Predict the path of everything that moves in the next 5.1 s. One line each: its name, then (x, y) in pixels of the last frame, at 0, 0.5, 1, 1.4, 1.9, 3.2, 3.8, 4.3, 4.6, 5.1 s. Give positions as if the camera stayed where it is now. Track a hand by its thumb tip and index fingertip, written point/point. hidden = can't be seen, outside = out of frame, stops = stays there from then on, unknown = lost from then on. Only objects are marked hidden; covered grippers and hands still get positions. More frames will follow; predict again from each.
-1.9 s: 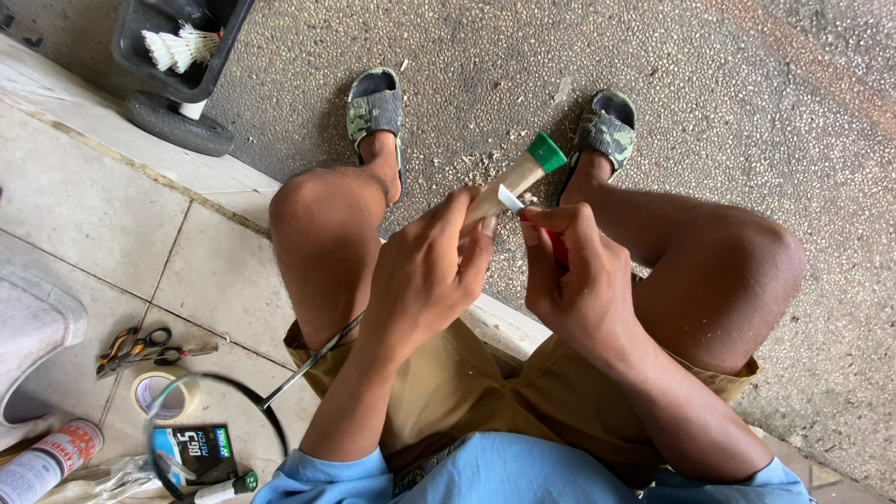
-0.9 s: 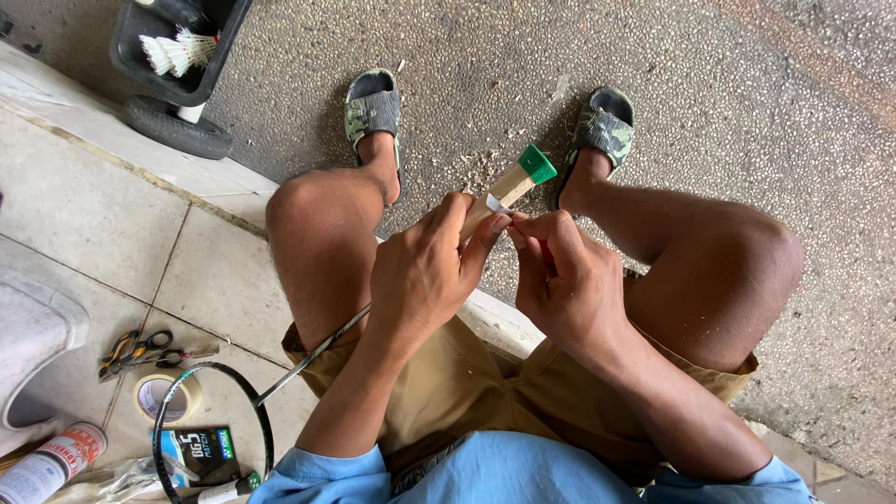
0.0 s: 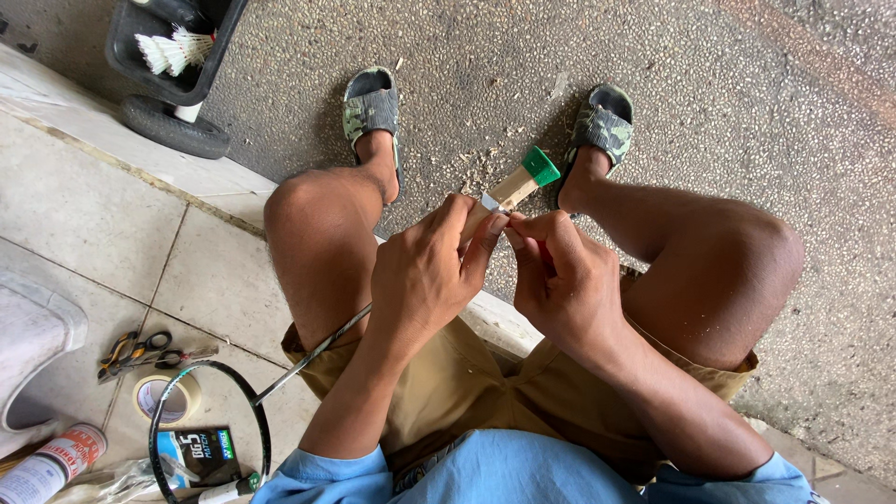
badminton racket with bare wooden handle and green cap: (349, 326) (350, 323) (349, 326) (351, 326) (353, 324) (356, 321) (360, 320) (362, 319) stops
red utility knife: (545, 255) (555, 249) (548, 255) (550, 257) (552, 256) (561, 258) (572, 253) (570, 257) (572, 256) (580, 252)
left hand: (499, 219)/(475, 223) (510, 218)/(469, 228) (499, 220)/(484, 217) (503, 221)/(483, 214) (506, 223)/(484, 210) (512, 223)/(482, 217) (524, 220)/(474, 228) (521, 220)/(483, 229) (526, 219)/(481, 237) (535, 215)/(477, 241)
right hand: (520, 232)/(513, 230) (532, 224)/(523, 225) (520, 232)/(518, 232) (524, 232)/(520, 233) (522, 233)/(520, 234) (533, 233)/(529, 234) (544, 227)/(542, 231) (541, 229)/(537, 233) (546, 228)/(543, 232) (551, 223)/(551, 229)

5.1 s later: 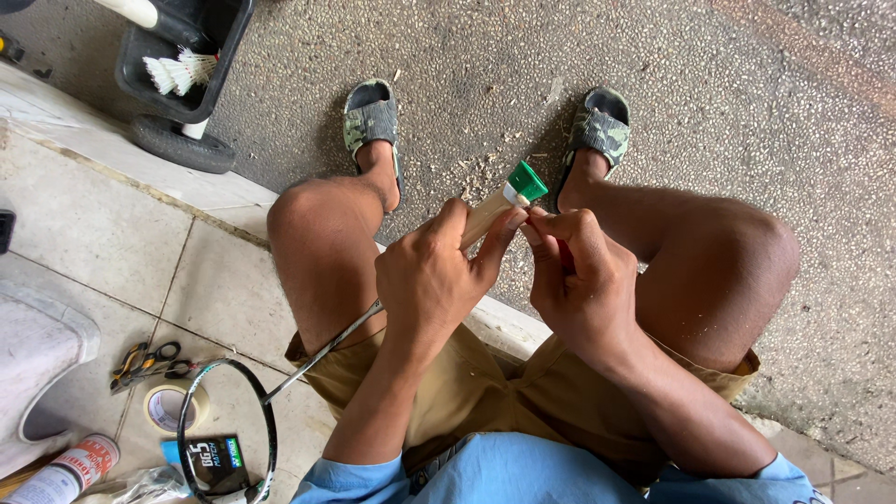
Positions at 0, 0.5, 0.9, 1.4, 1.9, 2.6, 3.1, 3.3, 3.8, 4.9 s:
badminton racket with bare wooden handle and green cap: (358, 322) (353, 324) (353, 321) (356, 321) (359, 323) (367, 324) (382, 310) (374, 311) (371, 312) (330, 241)
red utility knife: (564, 252) (566, 225) (562, 237) (552, 239) (548, 234) (588, 204) (609, 177) (611, 169) (611, 162) (664, 199)
left hand: (518, 218)/(464, 245) (505, 221)/(472, 230) (509, 225)/(471, 232) (514, 225)/(473, 234) (516, 227)/(472, 235) (520, 241)/(495, 213) (463, 271)/(452, 255) (454, 275)/(441, 253) (448, 271)/(447, 258) (432, 234)/(427, 198)
right hand: (536, 225)/(535, 231) (549, 221)/(558, 202) (546, 220)/(529, 201) (539, 222)/(535, 208) (541, 222)/(542, 216) (543, 181)/(537, 152) (581, 145)/(569, 122) (589, 142)/(575, 120) (587, 133)/(571, 115) (638, 160)/(617, 170)

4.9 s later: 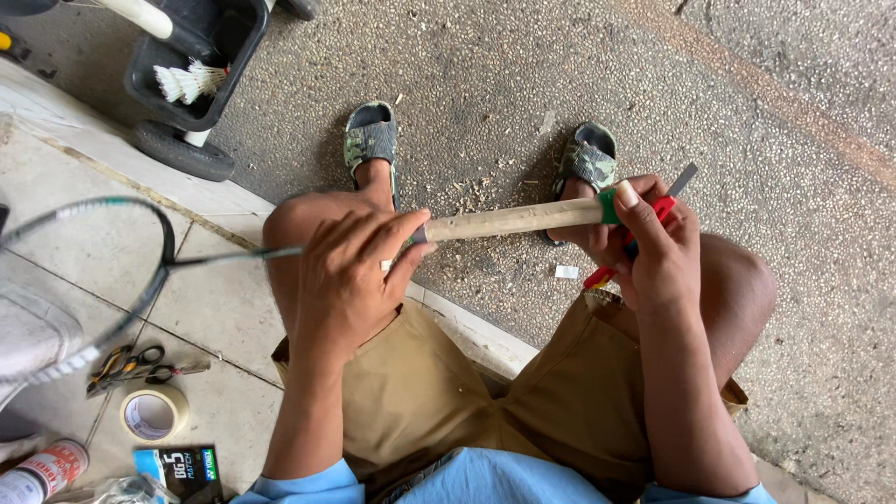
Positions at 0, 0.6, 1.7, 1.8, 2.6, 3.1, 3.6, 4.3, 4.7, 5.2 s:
badminton racket with bare wooden handle and green cap: (336, 246) (337, 223) (467, 81) (472, 91) (505, 90) (505, 87) (499, 79) (496, 90) (485, 87) (478, 84)
red utility knife: (648, 224) (639, 232) (566, 283) (570, 279) (564, 274) (558, 279) (544, 281) (535, 270) (546, 273) (549, 274)
left hand: (433, 245)/(431, 211) (424, 229)/(427, 203) (474, 122)/(480, 78) (480, 125)/(482, 91) (494, 144)/(500, 101) (490, 143)/(497, 103) (481, 137)/(491, 95) (474, 138)/(488, 101) (474, 140)/(486, 102) (470, 141)/(479, 101)
right hand: (626, 187)/(606, 195) (622, 191)/(609, 215) (552, 244)/(545, 263) (569, 230)/(532, 228) (518, 269)/(515, 248) (504, 278)/(510, 247) (491, 291)/(500, 258) (483, 266)/(493, 237) (496, 264)/(508, 241) (499, 267)/(514, 239)

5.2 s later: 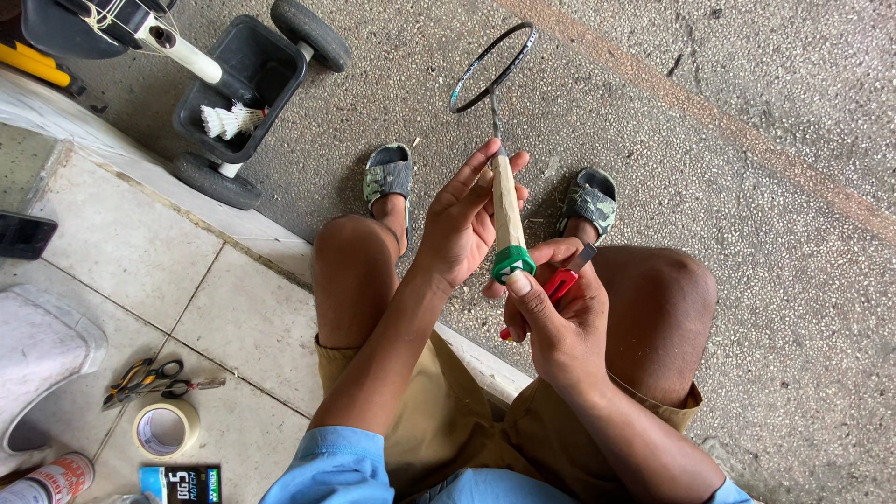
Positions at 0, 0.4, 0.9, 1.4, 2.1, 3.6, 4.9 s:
badminton racket with bare wooden handle and green cap: (497, 127) (491, 124) (415, 129) (360, 323) (393, 348) (363, 368) (367, 358)
red utility knife: (557, 287) (559, 291) (593, 288) (611, 253) (596, 225) (525, 283) (551, 255)
left hand: (488, 175)/(495, 143) (484, 174)/(492, 139) (456, 184)/(443, 141) (440, 317)/(426, 297) (494, 278)/(517, 255) (495, 269)/(492, 246) (495, 266)/(469, 265)
right hand: (514, 279)/(526, 257) (513, 283)/(533, 249) (552, 270)/(567, 236) (600, 232)/(573, 205) (575, 218)/(550, 187) (509, 274)/(492, 282) (555, 249)/(531, 250)

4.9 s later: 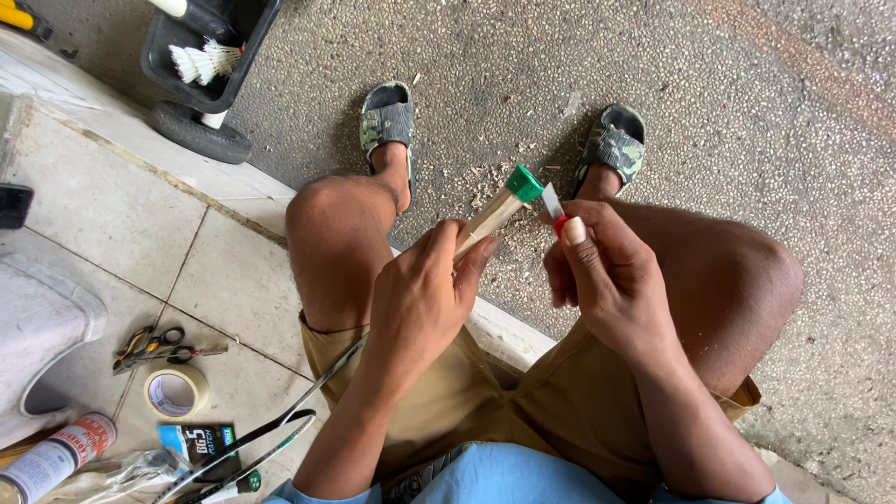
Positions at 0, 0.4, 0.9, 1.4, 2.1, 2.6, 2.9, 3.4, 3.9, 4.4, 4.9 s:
badminton racket with bare wooden handle and green cap: (350, 353) (339, 367) (334, 370) (338, 362) (346, 352) (350, 348) (353, 347) (358, 342) (359, 341) (364, 345) (348, 369)
red utility knife: (564, 232) (507, 263) (508, 264) (510, 261) (521, 251) (528, 247) (530, 244) (538, 260) (545, 263) (581, 236) (586, 232)
left hand: (496, 245)/(466, 241) (483, 264)/(481, 245) (483, 258)/(481, 240) (490, 260)/(478, 247) (500, 254)/(471, 251) (504, 250)/(460, 264) (513, 245)/(457, 270) (504, 250)/(489, 238) (506, 254)/(513, 214) (495, 249)/(500, 246) (498, 252)/(507, 243)
right hand: (569, 225)/(540, 224) (505, 263)/(488, 281) (508, 261)/(491, 275) (508, 258)/(490, 265) (521, 252)/(501, 255) (530, 249)/(511, 240) (533, 245)/(512, 237) (537, 239)/(521, 267) (545, 239)/(545, 284) (525, 232)/(517, 205) (545, 227)/(528, 197)

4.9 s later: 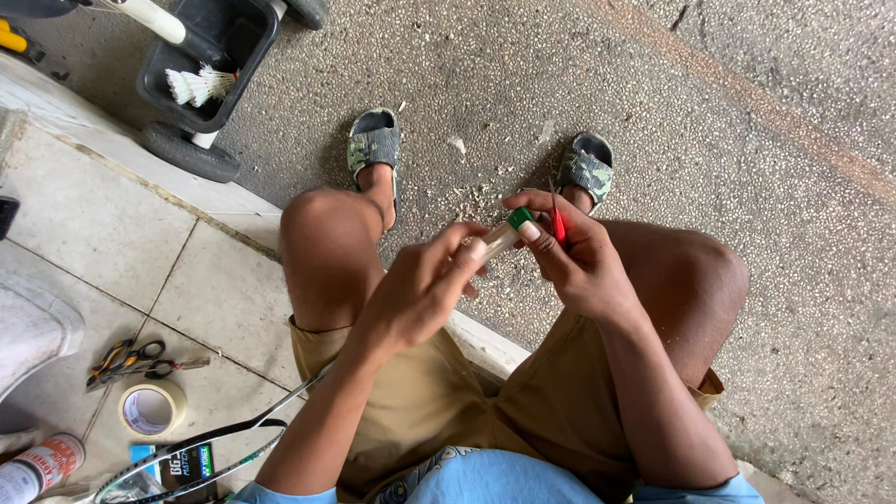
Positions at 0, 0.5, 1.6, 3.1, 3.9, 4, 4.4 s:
badminton racket with bare wooden handle and green cap: (340, 357) (340, 357) (355, 342) (349, 347) (350, 346) (348, 347) (356, 344)
red utility knife: (559, 228) (525, 267) (539, 260) (529, 268) (523, 255) stops
left hand: (480, 245)/(488, 242) (480, 238)/(472, 256) (508, 248)/(467, 265) (495, 257)/(471, 266) (501, 249)/(452, 279) (498, 249)/(454, 280) (502, 252)/(484, 242)
right hand: (522, 224)/(506, 198) (505, 257)/(492, 275) (522, 238)/(515, 274) (514, 253)/(496, 268) (519, 251)/(499, 254) (515, 252)/(497, 256) (530, 261)/(510, 277)

